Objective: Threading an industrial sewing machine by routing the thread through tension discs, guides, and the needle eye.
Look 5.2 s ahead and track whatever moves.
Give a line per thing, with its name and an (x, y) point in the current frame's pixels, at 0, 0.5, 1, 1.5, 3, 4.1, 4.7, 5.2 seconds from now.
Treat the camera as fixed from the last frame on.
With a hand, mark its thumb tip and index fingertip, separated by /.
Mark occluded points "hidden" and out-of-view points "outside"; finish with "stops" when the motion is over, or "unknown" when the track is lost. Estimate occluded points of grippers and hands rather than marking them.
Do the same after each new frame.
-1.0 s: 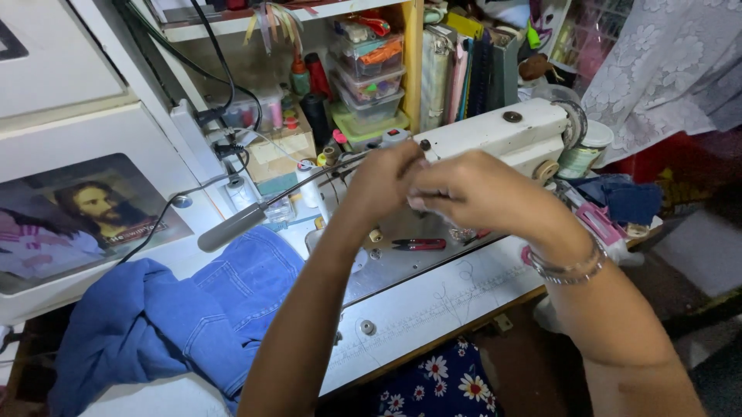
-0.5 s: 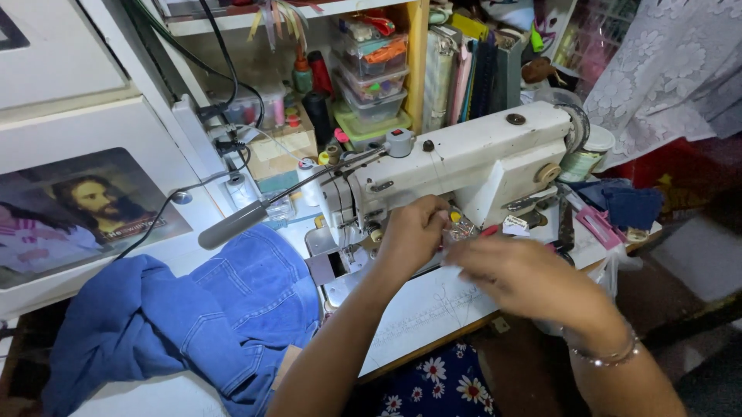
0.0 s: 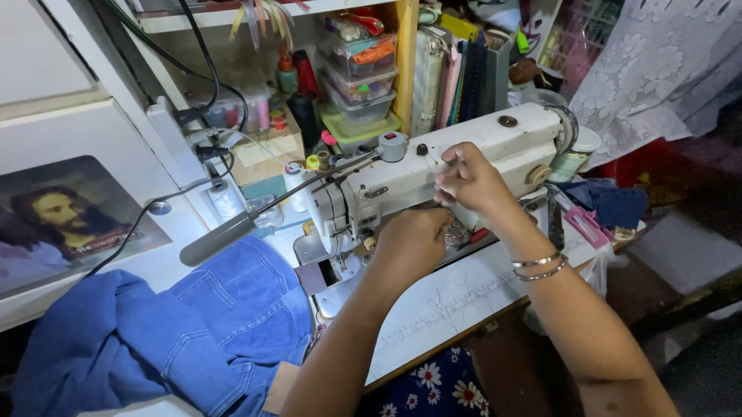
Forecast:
thin sewing thread: (446, 199) (446, 175) (424, 182) (396, 157) (454, 204) (409, 185) (414, 191) (414, 192)
left hand: (439, 230)/(447, 233) (428, 231)/(443, 228) (406, 235)/(422, 237) (363, 196)/(377, 198) (469, 230)/(478, 235) (375, 189)/(380, 187) (374, 198)/(381, 208) (368, 202)/(375, 210)
right hand: (438, 178)/(445, 158) (444, 137)/(444, 136) (415, 129)/(415, 131) (421, 122)/(421, 126) (441, 173)/(439, 159) (445, 167)/(446, 174) (434, 146)/(435, 147) (458, 190)/(451, 183)

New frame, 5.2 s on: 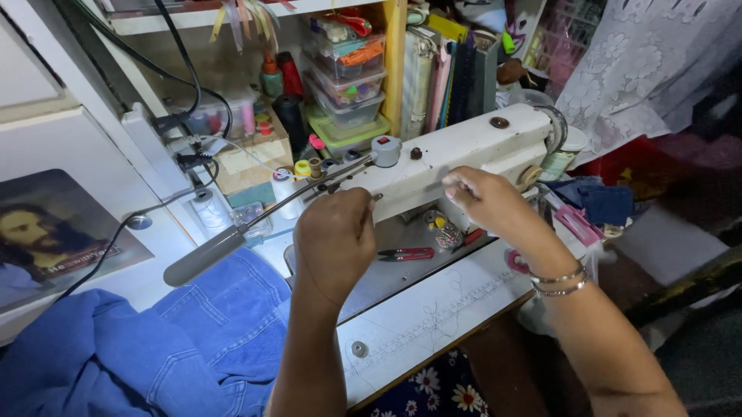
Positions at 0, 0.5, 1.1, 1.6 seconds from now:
thin sewing thread: (408, 195) (346, 395) hidden hidden
left hand: (363, 207)/(370, 214) (435, 318)/(420, 295) outside/(559, 363) (481, 385)/(476, 352)
right hand: (452, 191)/(444, 183) (451, 353)/(416, 347) (649, 404)/(630, 401) (630, 395)/(620, 399)

